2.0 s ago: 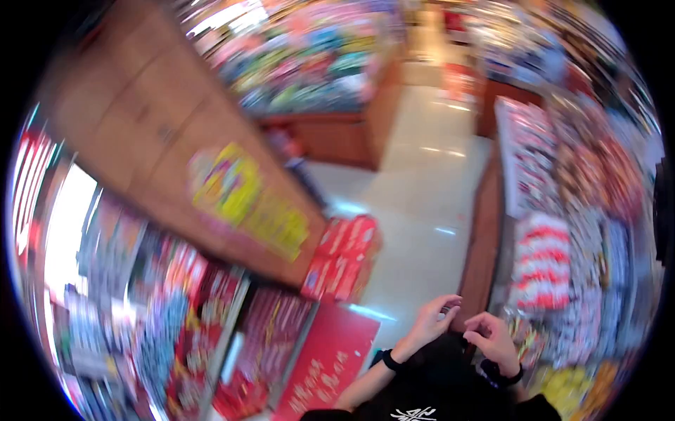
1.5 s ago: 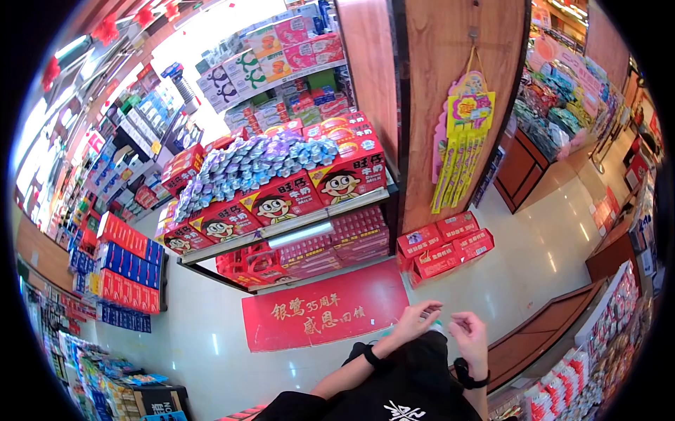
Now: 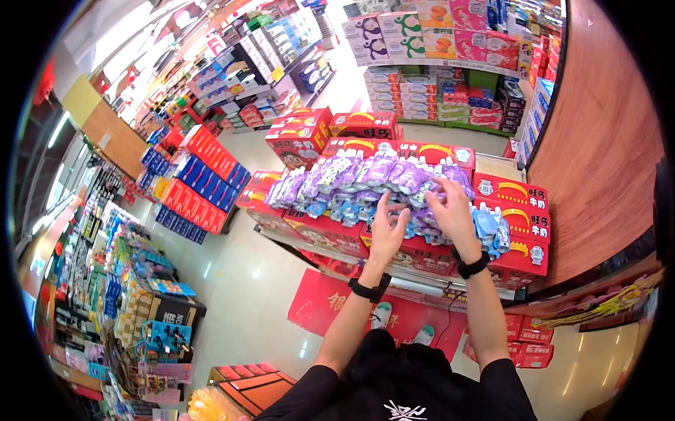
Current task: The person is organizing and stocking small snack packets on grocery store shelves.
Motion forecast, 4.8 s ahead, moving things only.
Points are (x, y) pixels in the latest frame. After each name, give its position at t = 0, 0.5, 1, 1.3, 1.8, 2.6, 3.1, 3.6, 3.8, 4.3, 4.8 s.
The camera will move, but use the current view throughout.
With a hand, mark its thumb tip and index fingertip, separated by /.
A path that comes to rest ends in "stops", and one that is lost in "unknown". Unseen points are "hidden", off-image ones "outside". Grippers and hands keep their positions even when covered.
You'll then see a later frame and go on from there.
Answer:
purple spouted jelly pouch: (408, 177) (397, 168) (417, 167) (441, 191) (491, 374) outside hidden hidden hidden hidden hidden
left hand: (405, 212)/(386, 191) (401, 210)/(393, 186) (406, 196)/(403, 178) (424, 216)/(430, 218) (477, 365)/(485, 361) outside unknown
right hand: (423, 191)/(431, 176) (400, 191)/(401, 167) (406, 178)/(410, 164) (437, 216)/(449, 206) (472, 379)/(476, 381) outside unknown

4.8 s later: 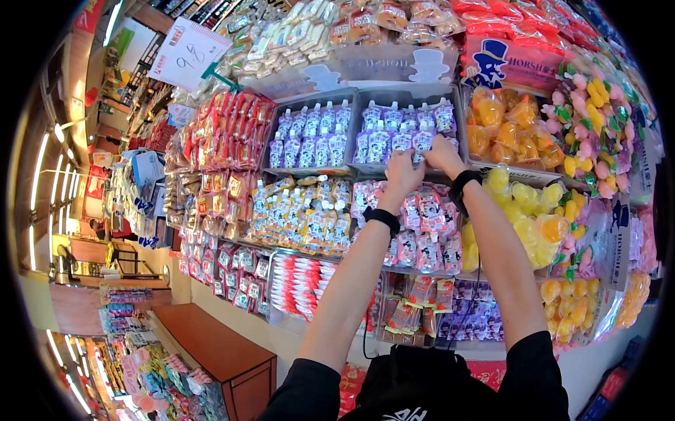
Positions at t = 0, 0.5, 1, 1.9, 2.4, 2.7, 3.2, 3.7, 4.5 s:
purple spouted jelly pouch: (423, 141) (421, 144) (415, 155) stops
left hand: (423, 160)/(410, 146) (423, 164)/(411, 150) (391, 296)/(390, 280) outside outside outside unknown
right hand: (424, 151)/(432, 144) (422, 154)/(435, 136) (415, 279)/(413, 273) outside outside outside unknown

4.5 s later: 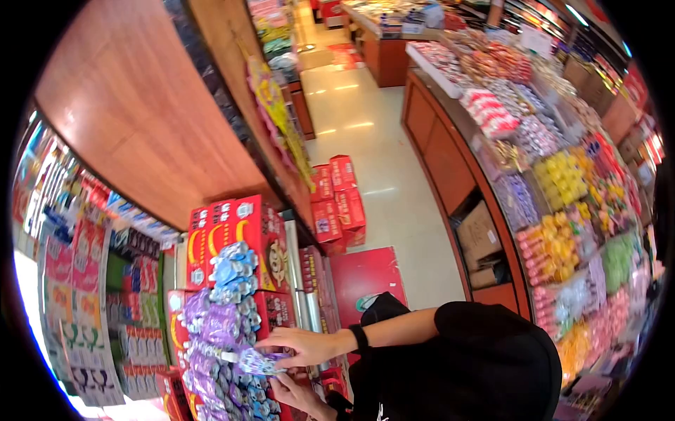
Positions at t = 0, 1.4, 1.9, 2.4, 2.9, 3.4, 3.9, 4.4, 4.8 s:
purple spouted jelly pouch: (256, 362) (502, 176) (504, 137) (516, 116) (556, 100) (564, 130) (563, 131) (563, 131) hidden
left hand: (279, 369)/(285, 364) (502, 183)/(500, 185) (499, 140)/(497, 142) (509, 115)/(510, 116) (550, 99)/(550, 96) (560, 126)/(559, 118) (559, 131)/(561, 123) (558, 129)/(559, 120) (546, 111)/(546, 103)
right hand: (279, 365)/(257, 343) (510, 185)/(507, 181) (508, 141)/(507, 140) (513, 115)/(515, 118) (555, 100)/(557, 101) (564, 127)/(569, 132) (562, 130)/(565, 132) (561, 130)/(563, 132) (563, 119)/(566, 119)

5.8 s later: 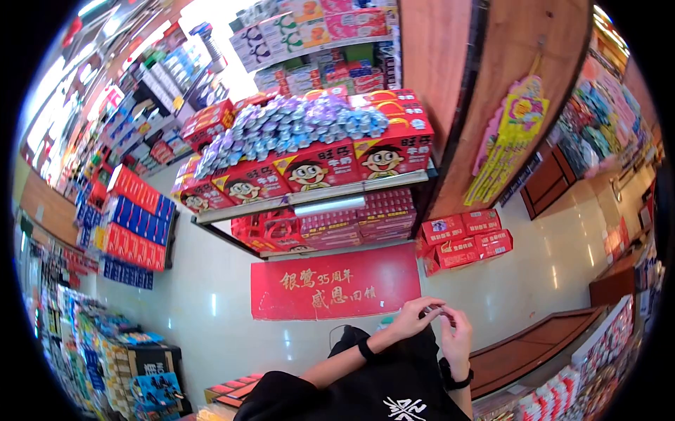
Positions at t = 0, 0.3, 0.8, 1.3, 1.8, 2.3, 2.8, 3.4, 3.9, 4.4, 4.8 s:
purple spouted jelly pouch: hidden hidden (317, 112) (314, 107) (313, 107) (322, 107) (324, 158) (388, 220) (455, 299) (511, 308) (548, 309)
left hand: (438, 308)/(443, 298) (386, 284)/(388, 274) (324, 187)/(325, 183) (295, 120)/(306, 123) (298, 120)/(311, 122) (307, 125)/(318, 127) (311, 148)/(315, 150) (384, 200)/(379, 206) (450, 298)/(458, 295) (517, 305)/(517, 305) (549, 298)/(551, 301)
right hand: (445, 315)/(445, 307) (385, 287)/(384, 279) (337, 185)/(336, 178) (310, 107)/(313, 97) (308, 115)/(304, 102) (315, 105)/(322, 102) (306, 152)/(317, 154) (387, 218)/(379, 225) (464, 304)/(454, 308) (511, 312)/(514, 314) (548, 308)/(547, 310)

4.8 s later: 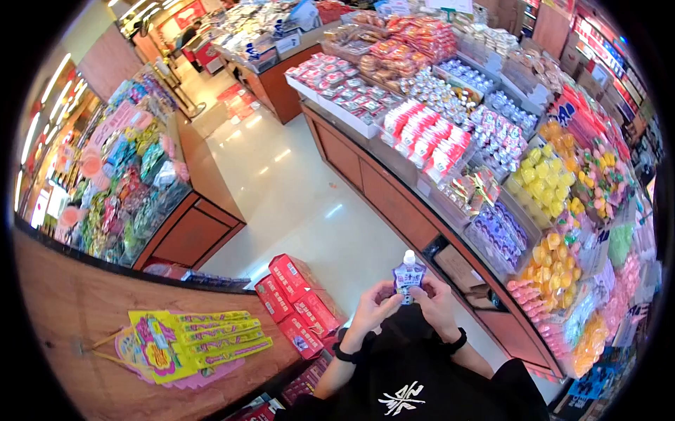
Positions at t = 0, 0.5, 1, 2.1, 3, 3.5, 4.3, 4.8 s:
purple spouted jelly pouch: (408, 278) (442, 206) (479, 107) (507, 64) (506, 90) (507, 90) (507, 90) hidden
left hand: (401, 294)/(401, 284) (437, 210)/(436, 205) (477, 111)/(476, 106) (499, 63)/(497, 54) (496, 91)/(494, 80) (496, 90)/(497, 79) (463, 86)/(461, 84) (421, 145)/(418, 146)
right hand: (411, 286)/(411, 283) (444, 210)/(447, 205) (488, 111)/(490, 109) (502, 63)/(508, 66) (494, 85)/(501, 88) (495, 85)/(502, 88) (497, 96)/(498, 95) (447, 132)/(443, 132)

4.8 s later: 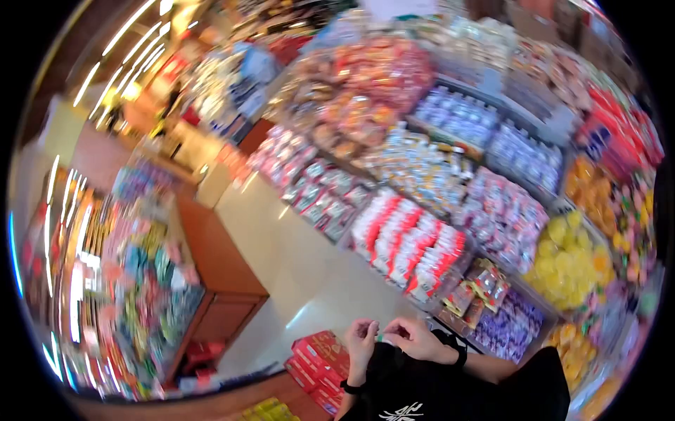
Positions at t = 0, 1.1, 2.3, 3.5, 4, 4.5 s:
left hand: (375, 321)/(372, 319) outside outside outside outside outside
right hand: (389, 336)/(387, 330) outside outside outside outside outside

